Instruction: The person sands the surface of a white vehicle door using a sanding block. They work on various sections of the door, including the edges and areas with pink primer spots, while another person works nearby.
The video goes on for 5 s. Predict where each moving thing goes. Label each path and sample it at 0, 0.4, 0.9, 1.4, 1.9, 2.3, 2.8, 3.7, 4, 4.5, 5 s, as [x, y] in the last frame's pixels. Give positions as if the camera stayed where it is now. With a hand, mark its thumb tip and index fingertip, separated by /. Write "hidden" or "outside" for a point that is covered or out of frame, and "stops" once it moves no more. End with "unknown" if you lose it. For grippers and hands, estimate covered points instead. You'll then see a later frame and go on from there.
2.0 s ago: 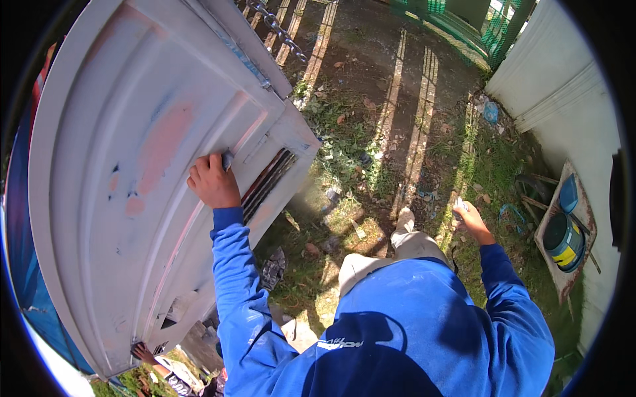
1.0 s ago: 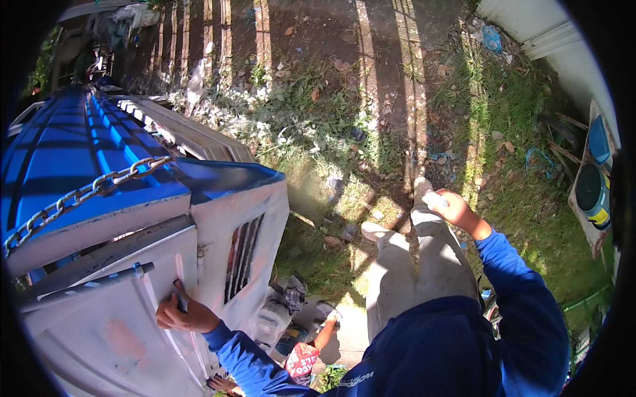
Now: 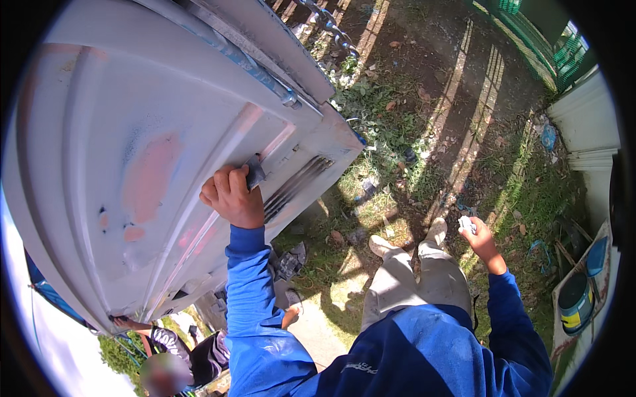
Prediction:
dark sandpaper sanding block: [254, 174] [317, 210] [376, 243] [372, 187] [324, 115] [324, 109] [332, 114] [326, 114] [332, 147] [321, 153] [321, 132]
small whitish rag: [467, 224] [429, 224] [351, 226] [333, 218] [313, 259] hidden hidden hidden hidden hidden [314, 259]
left hand: [248, 163]/[248, 166] [318, 195]/[310, 196] [352, 228]/[357, 217] [334, 219]/[332, 224] [313, 245]/[309, 250] [316, 258]/[310, 262] [317, 265]/[314, 267] [321, 263]/[316, 268] [318, 261]/[313, 263] [315, 263]/[314, 262] [314, 248]/[315, 247]
right hand: [460, 231]/[466, 221] [429, 218]/[426, 213] [366, 246]/[369, 232] [370, 174]/[371, 164] [307, 115]/[330, 107] [308, 109]/[331, 103] [316, 115]/[336, 108] [308, 112]/[330, 110] [305, 121]/[312, 132] [304, 122]/[309, 130] [302, 119]/[309, 121]

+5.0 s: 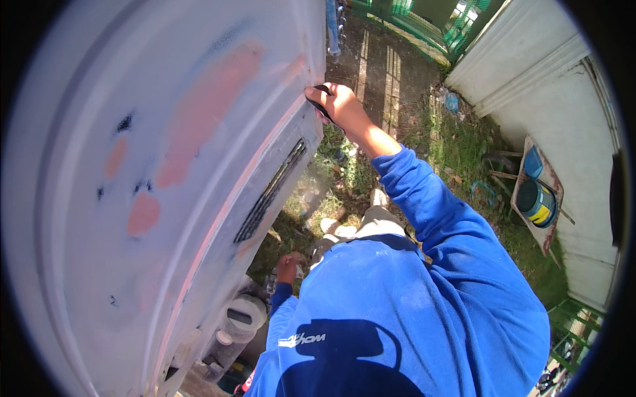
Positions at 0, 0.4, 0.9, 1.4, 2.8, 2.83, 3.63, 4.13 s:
dark sandpaper sanding block: [320, 102] [339, 124] [453, 225] [417, 172] [298, 88] [300, 85] [284, 76] [294, 80]
small whitish rag: [298, 270] [304, 229] [320, 123] [350, 161] hidden hidden hidden hidden
left hand: [295, 258]/[294, 258] [323, 193]/[299, 166] [332, 123]/[302, 95] [354, 160]/[337, 146] [296, 76]/[307, 63] [295, 78]/[306, 62] [284, 302]/[279, 299] [282, 296]/[277, 293]
right hand: [305, 92]/[305, 98] [331, 109]/[336, 118] [449, 226]/[453, 219] [412, 181]/[411, 164] [298, 113]/[296, 86] [298, 109]/[297, 82] [286, 105]/[294, 70] [290, 103]/[288, 95]

